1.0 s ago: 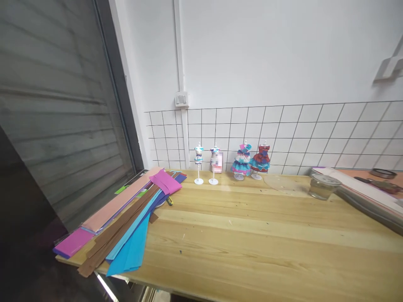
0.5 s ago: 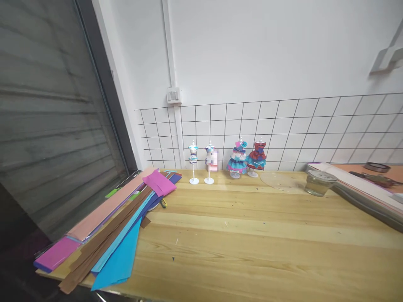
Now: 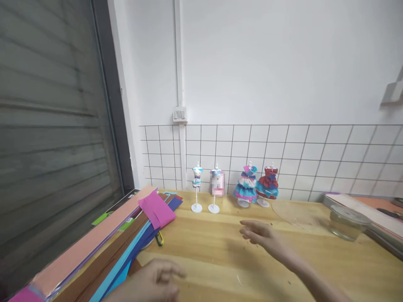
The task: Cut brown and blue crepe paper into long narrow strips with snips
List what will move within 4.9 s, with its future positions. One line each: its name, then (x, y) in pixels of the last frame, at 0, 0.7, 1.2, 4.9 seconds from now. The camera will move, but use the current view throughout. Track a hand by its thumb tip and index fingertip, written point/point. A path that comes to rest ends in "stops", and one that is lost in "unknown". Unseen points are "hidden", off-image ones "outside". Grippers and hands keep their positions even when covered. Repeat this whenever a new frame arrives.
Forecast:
small white mannequin with turquoise paper scraps: (197, 183) (197, 182) (191, 176) (193, 177)
small white mannequin with purple, pink and blue paper scraps: (215, 184) (210, 183) (203, 178) (214, 199)
left hand: (175, 294)/(179, 280) (197, 201)/(198, 204) (191, 194)/(192, 197) unknown
right hand: (251, 238)/(246, 228) (209, 199)/(207, 201) (203, 194)/(201, 196) unknown

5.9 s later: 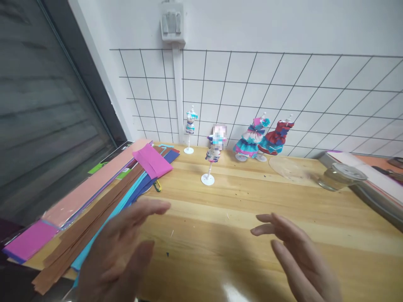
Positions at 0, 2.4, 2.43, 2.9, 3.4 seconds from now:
magenta crepe paper sheet: (152, 161) (151, 160) (149, 158) (143, 177) (181, 217)
black and yellow snips: (157, 185) (315, 226) (315, 226) (348, 258) (348, 258)
left hand: (152, 237)/(151, 206) (148, 155)/(137, 147) (146, 154)/(135, 146) (124, 160)/(106, 134) (148, 202)/(145, 188)
right hand: (276, 244)/(271, 216) (313, 223)/(309, 219) (311, 222)/(308, 216) (199, 216)/(207, 171) (239, 248)/(227, 238)

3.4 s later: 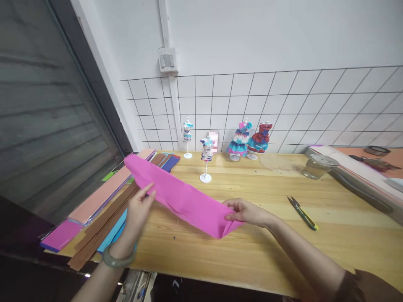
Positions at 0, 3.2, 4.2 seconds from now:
magenta crepe paper sheet: (183, 200) (208, 206) (209, 207)
right hand: (227, 218)/(220, 214) outside (243, 214)/(239, 217)

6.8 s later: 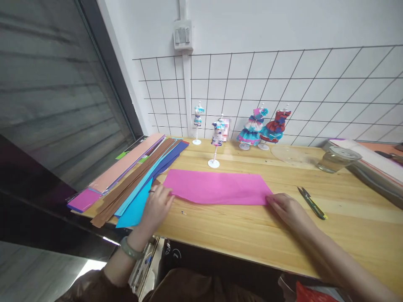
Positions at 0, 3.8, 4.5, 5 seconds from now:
small white mannequin with purple, pink and blue paper scraps: (217, 139) (217, 137) (236, 166) (230, 157)
magenta crepe paper sheet: (215, 188) (216, 179) stops
black and yellow snips: (312, 203) (312, 203) (312, 203) (303, 190)
right hand: (268, 200)/(265, 202) (209, 153)/(210, 156) (234, 190)/(236, 199) (305, 197)/(297, 195)

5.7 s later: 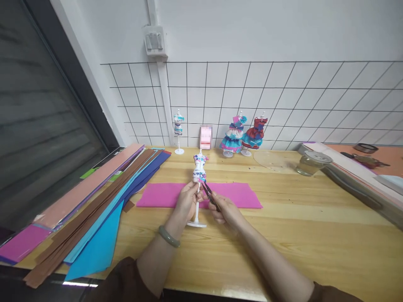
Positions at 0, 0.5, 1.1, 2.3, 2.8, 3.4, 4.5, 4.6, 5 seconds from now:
small white mannequin with purple, pink and blue paper scraps: (199, 177) (202, 178) (202, 177) (201, 179) (202, 179) (204, 178) (214, 190) stops
black and yellow snips: (211, 196) (213, 197) (212, 197) (213, 197) (212, 197) (215, 196) (222, 195) (223, 196) (226, 204)
left hand: (203, 184)/(201, 185) (206, 186)/(204, 187) (207, 186)/(204, 188) (206, 186)/(204, 189) (207, 186)/(204, 190) (208, 187)/(206, 188) (211, 190)/(212, 203) stops
right hand: (212, 191)/(205, 198) (213, 192)/(208, 200) (213, 193)/(210, 201) (213, 192)/(210, 201) (212, 192)/(209, 202) (217, 190)/(210, 200) (223, 198)/(228, 195) (223, 198)/(229, 196) (224, 210)/(226, 208)

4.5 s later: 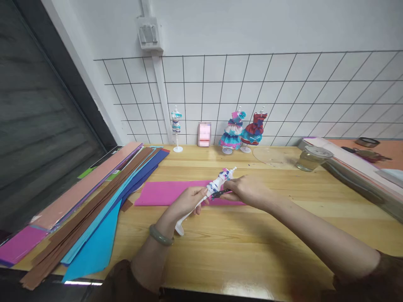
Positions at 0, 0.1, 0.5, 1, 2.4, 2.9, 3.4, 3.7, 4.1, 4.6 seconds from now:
small white mannequin with purple, pink and blue paper scraps: (213, 188) (213, 190) (215, 189) (193, 173) (206, 174) (211, 182) (209, 177) (208, 178) (204, 176) (201, 177)
black and yellow snips: (221, 193) (221, 194) (224, 202) (266, 183) (283, 195) stops
left hand: (210, 188)/(211, 201) (210, 189)/(212, 201) (211, 190)/(212, 200) (193, 174)/(195, 177) unknown
right hand: (222, 195)/(227, 193) (222, 195)/(227, 193) (222, 208)/(225, 205) (263, 186)/(268, 187) (206, 183)/(202, 188) (209, 189)/(210, 192) (208, 188)/(206, 192) (209, 189)/(208, 194) (207, 184)/(210, 192) (208, 183)/(208, 188)

